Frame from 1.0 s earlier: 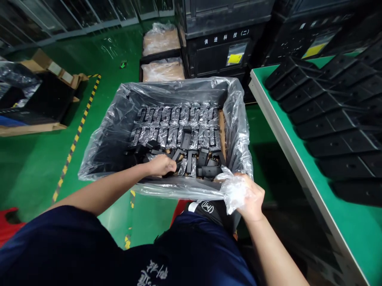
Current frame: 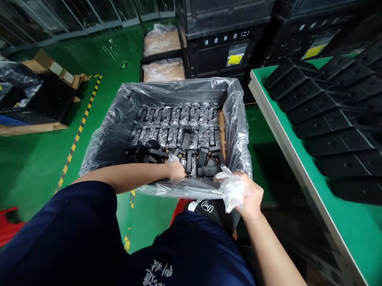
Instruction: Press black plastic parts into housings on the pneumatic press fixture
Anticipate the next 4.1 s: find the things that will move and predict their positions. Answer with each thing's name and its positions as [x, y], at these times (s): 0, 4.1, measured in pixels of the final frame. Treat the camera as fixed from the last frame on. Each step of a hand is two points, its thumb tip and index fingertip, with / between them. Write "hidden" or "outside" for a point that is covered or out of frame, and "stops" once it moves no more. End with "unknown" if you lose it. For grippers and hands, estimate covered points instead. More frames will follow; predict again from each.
left hand: [184, 180]/[181, 175] [190, 180]/[197, 168]

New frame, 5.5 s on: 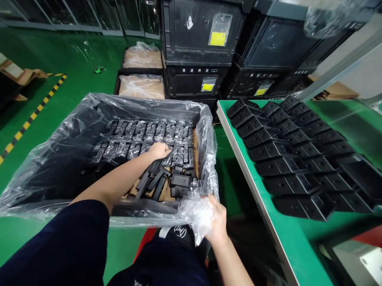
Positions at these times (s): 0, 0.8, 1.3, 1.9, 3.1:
left hand: [171, 151]/[168, 153] [190, 146]/[189, 145] [197, 144]/[195, 141] unknown

